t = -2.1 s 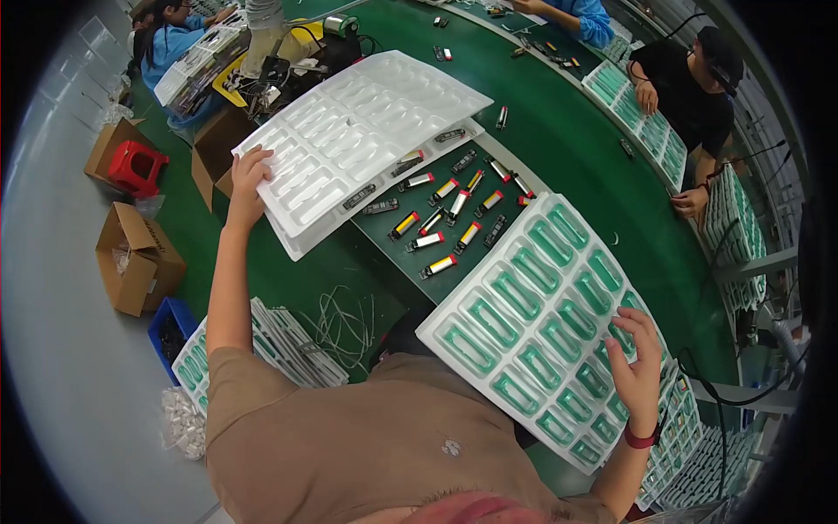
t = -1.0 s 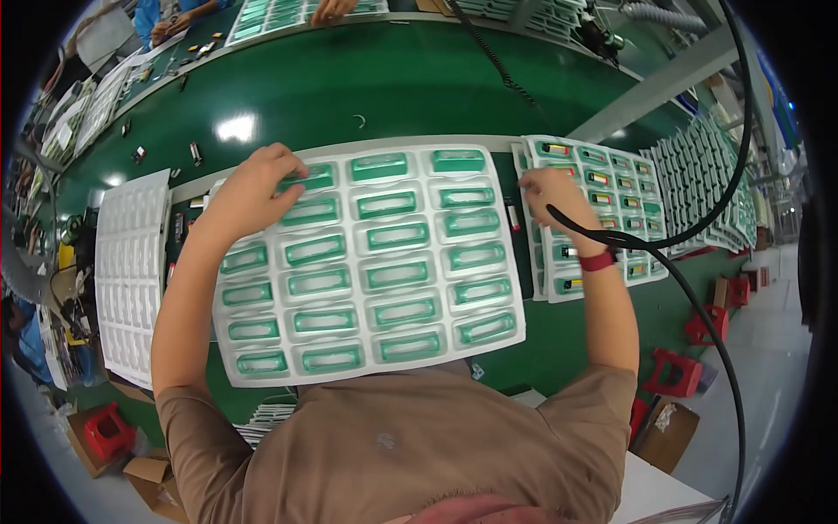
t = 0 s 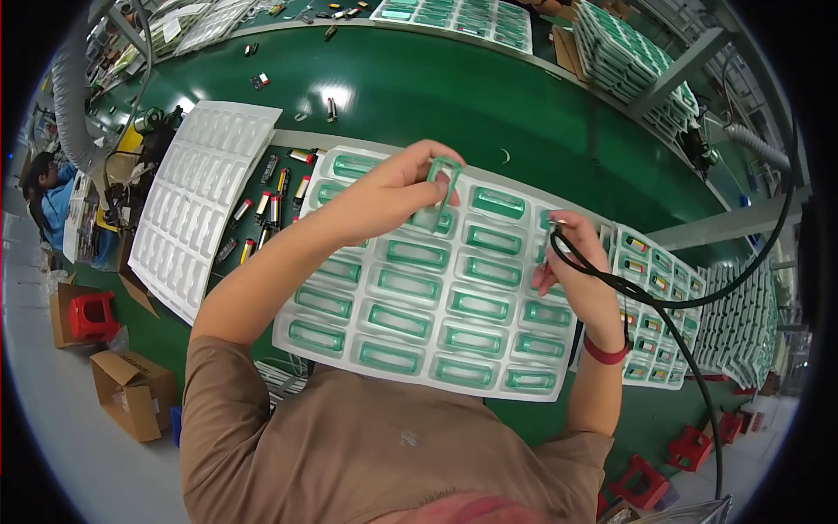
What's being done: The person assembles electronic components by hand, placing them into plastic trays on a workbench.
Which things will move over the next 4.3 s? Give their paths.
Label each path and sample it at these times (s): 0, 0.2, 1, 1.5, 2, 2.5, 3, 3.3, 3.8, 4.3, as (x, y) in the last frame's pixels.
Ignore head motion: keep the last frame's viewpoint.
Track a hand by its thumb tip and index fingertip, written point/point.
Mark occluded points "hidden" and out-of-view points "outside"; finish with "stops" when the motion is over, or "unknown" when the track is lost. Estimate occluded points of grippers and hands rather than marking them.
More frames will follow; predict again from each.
green plastic shell: (439, 193) (427, 205) (444, 196) (448, 195) (464, 206) (465, 232) (560, 238) (592, 253) (473, 191) (428, 183)
battery module with red cap: (555, 233) (491, 247) (450, 202) (449, 201) (449, 207) hidden hidden hidden (472, 188) (431, 185)
left hand: (442, 186)/(467, 172) (431, 199)/(446, 189) (419, 197)/(455, 183) (440, 211)/(460, 186) (446, 216)/(463, 193) (420, 236)/(459, 215) (529, 231)/(553, 217) (562, 243)/(583, 229) (429, 193)/(438, 174) (340, 170)/(346, 160)
right hand: (546, 256)/(550, 216) (506, 249)/(486, 232) (487, 210)/(486, 194) (479, 202)/(483, 193) (483, 206)/(491, 182) (482, 249)/(477, 217) (565, 252)/(575, 235) (597, 268)/(609, 254) (499, 195)/(499, 186) (593, 217)/(589, 216)

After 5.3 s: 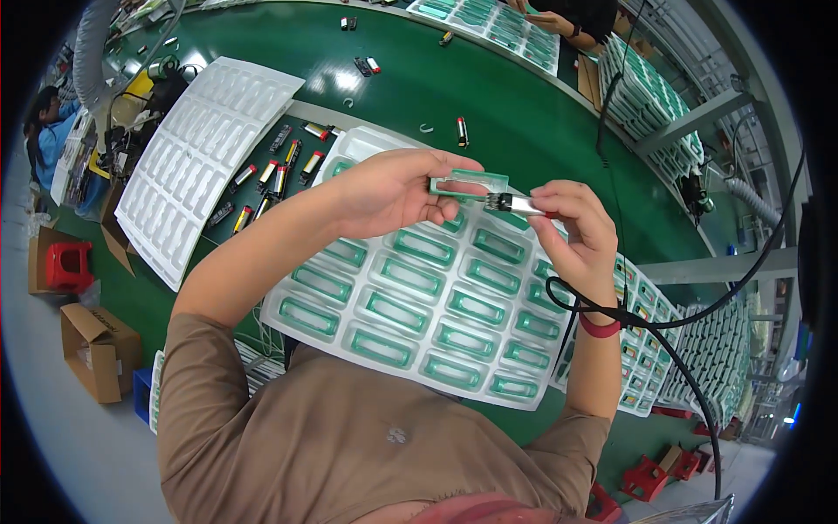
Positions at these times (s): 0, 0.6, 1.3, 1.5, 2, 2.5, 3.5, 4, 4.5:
green plastic shell: (469, 186) (447, 176) (462, 226) (466, 225) (479, 208) (470, 193) (359, 143) stops
green plastic shell: (342, 169) (342, 169) (342, 169) (342, 169) (342, 169) (342, 169) (363, 183) (382, 171) (398, 182)
battery module with red cap: (516, 204) (498, 216) (474, 231) (470, 225) hidden hidden (363, 145) stops
battery module with red cap: (462, 131) (462, 131) (462, 131) (462, 131) (462, 131) (462, 131) (501, 150) (435, 173) (398, 176)
left hand: (451, 167)/(481, 172) (449, 205)/(468, 153) (442, 197)/(478, 211) (448, 198)/(479, 207) (457, 214)/(478, 194) (431, 197)/(465, 176) (354, 184)/(362, 174) (376, 148)/(409, 146) (390, 149)/(424, 163)
right hand: (532, 220)/(535, 203) (648, 319)/(649, 315) (494, 255)/(498, 238) (493, 249)/(494, 232) (492, 227)/(498, 200) (479, 208)/(487, 184) (523, 146)/(518, 128) (479, 176)/(474, 158) (440, 180)/(443, 163)

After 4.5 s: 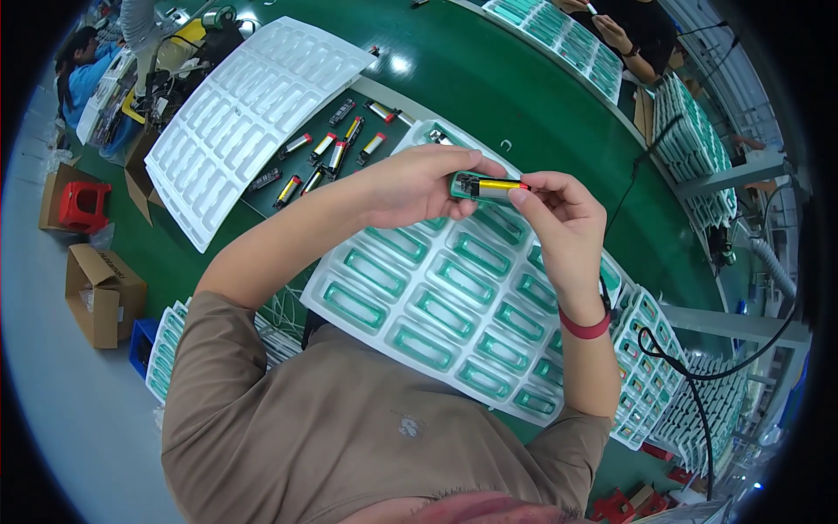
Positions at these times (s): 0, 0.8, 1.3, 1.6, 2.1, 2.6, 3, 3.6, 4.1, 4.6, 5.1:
green plastic shell: (482, 189) (490, 181) (488, 172) (499, 190) (470, 185) (425, 172) (432, 178) stops
green plastic shell: (431, 209) (431, 209) (431, 209) (431, 209) (431, 209) (414, 204) (379, 167) (384, 141) (406, 170) (411, 180) (419, 179)
battery module with red cap: (495, 187) (492, 181) (492, 175) (474, 173) (447, 171) (424, 170) (432, 178) stops
battery module with red cap: hidden (403, 63) (403, 63) (403, 63) (403, 63) (403, 63) (420, 81) (436, 104) (436, 188) (415, 178) (421, 177)
left hand: (475, 152)/(502, 172) (475, 139)/(508, 166) (483, 178)/(503, 172) (471, 195)/(497, 177) (429, 186)/(466, 166) (395, 209)/(403, 201) (371, 163)/(403, 152) (390, 163)/(410, 131) (416, 185)/(426, 156) (395, 172)/(432, 165) (398, 172)/(442, 163)
right hand: (518, 195)/(524, 178) (523, 187)/(524, 175) (515, 189)/(524, 170) (506, 221)/(510, 188) (477, 207)/(480, 178) (450, 179)/(454, 175) (441, 84)/(421, 72) (469, 114)/(462, 98) (479, 213)/(481, 195) (463, 205)/(453, 187) (465, 202)/(456, 186)

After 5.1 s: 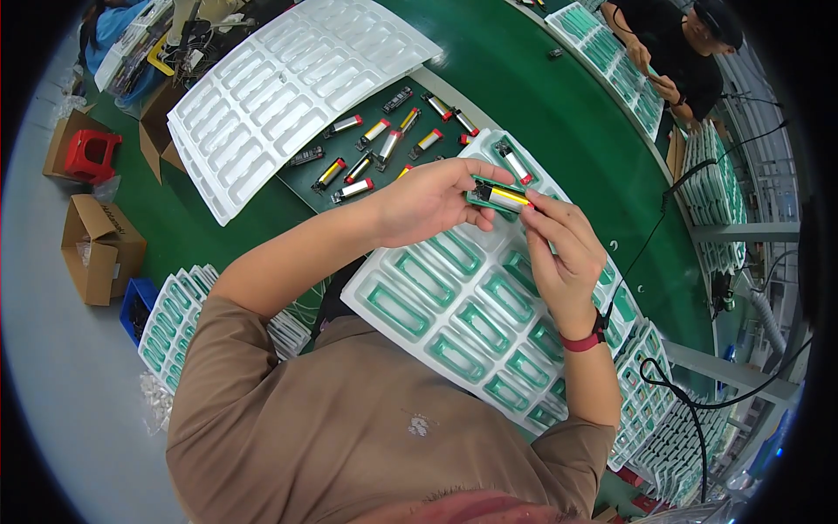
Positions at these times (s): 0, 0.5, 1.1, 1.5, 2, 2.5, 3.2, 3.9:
green plastic shell: (498, 196) (498, 201) (501, 222) (488, 227) (467, 219) (474, 220) stops
green plastic shell: (454, 252) (454, 252) (454, 252) (454, 252) (454, 252) (454, 252) (458, 256) (479, 207)
battery module with red cap: (504, 196) (507, 211) (489, 215) (479, 217) stops
battery module with red cap: (465, 122) (465, 122) (465, 122) (465, 122) (465, 127) (446, 102) (545, 236) (531, 230)
left hand: (470, 181)/(511, 180) (482, 210)/(505, 192) (461, 218)/(503, 205) (451, 226)/(488, 212) (457, 114)/(467, 110) (470, 119)/(471, 113) (445, 263)/(450, 254) (470, 220)/(486, 174)
right hand: (529, 225)/(527, 209) (517, 229)/(527, 198) (511, 246)/(522, 220) (493, 243)/(504, 222) (484, 230)/(490, 217) (460, 271)/(473, 260) (572, 243)/(572, 224) (543, 253)/(556, 232)

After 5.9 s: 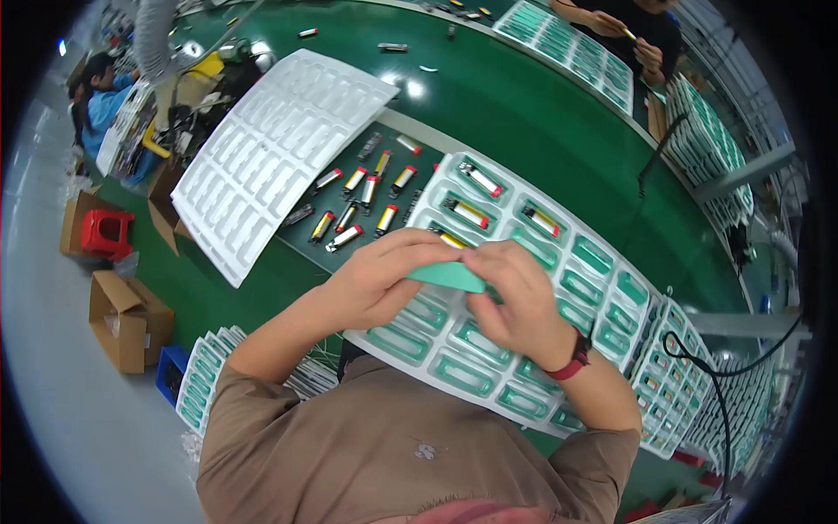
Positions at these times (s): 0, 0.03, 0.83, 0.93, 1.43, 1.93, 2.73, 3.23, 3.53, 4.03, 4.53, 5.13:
green plastic shell: (446, 275) (443, 279) (425, 272) (435, 278) stops
green plastic shell: (424, 312) (424, 312) (424, 312) (424, 312) (430, 288) (458, 225) (467, 224) (480, 224) (471, 213) (485, 215) (486, 216) (440, 295)
battery module with red cap: hidden hidden (446, 164) (449, 165) (449, 143) (453, 248) (522, 245) (504, 247) (515, 258) (498, 218) (490, 218) hidden
left hand: (426, 280)/(461, 250) (419, 282)/(453, 252) (434, 169)/(447, 157) (440, 174)/(447, 163) (434, 150)/(436, 140) (446, 265)/(462, 248) (465, 243)/(472, 218) (461, 240)/(477, 198) (456, 228)/(471, 201) (465, 238)/(486, 201) (472, 227)/(485, 202) (405, 299)/(434, 277)
right hand: (479, 278)/(473, 250) (472, 282)/(466, 254) (451, 291)/(457, 287) (442, 315)/(447, 305) (442, 305)/(445, 281) (492, 247)/(479, 230) (538, 257)/(542, 229) (517, 264)/(520, 217) (513, 273)/(506, 220) (509, 222)/(519, 204) (502, 225)/(515, 203) (463, 311)/(445, 277)

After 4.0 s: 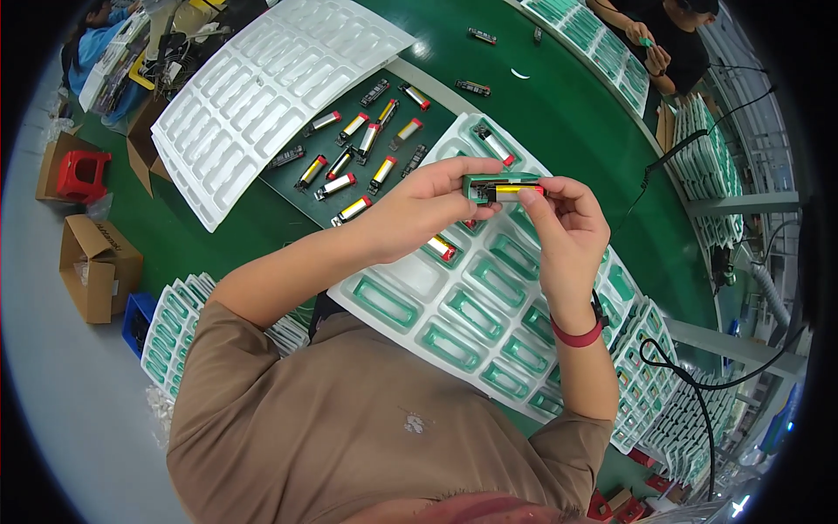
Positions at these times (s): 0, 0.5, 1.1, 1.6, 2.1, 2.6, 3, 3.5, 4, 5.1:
green plastic shell: (498, 186) (498, 187) (439, 263) (418, 278) (482, 198) (487, 213) (420, 266) (415, 271) stops
green plastic shell: (385, 300) (385, 300) (385, 300) (385, 300) (385, 300) (385, 300) (385, 300) (385, 300) (395, 305) (471, 226)
battery module with red cap: (511, 191) (501, 190) hidden hidden (467, 227) (447, 245) (433, 258) (417, 271) (410, 273) (410, 273)
battery module with red cap: (473, 88) (473, 88) (473, 88) (473, 88) (473, 88) (473, 88) (473, 88) (541, 142) (568, 174) (480, 233)
left hand: (476, 206)/(501, 171) (486, 196)/(500, 172) (401, 263)/(438, 243) (380, 274)/(419, 259) (467, 207)/(489, 173) (460, 216)/(493, 192) (397, 270)/(429, 247) (399, 270)/(399, 263) (367, 313)/(369, 303) (439, 242)/(492, 208)
right hand: (524, 198)/(537, 181) (515, 199)/(533, 179) (461, 283)/(451, 245) (441, 295)/(428, 268) (490, 231)/(496, 208) (506, 242)/(523, 198) (454, 287)/(440, 237) (546, 150)/(544, 137) (582, 186)/(574, 160) (510, 248)/(513, 236)

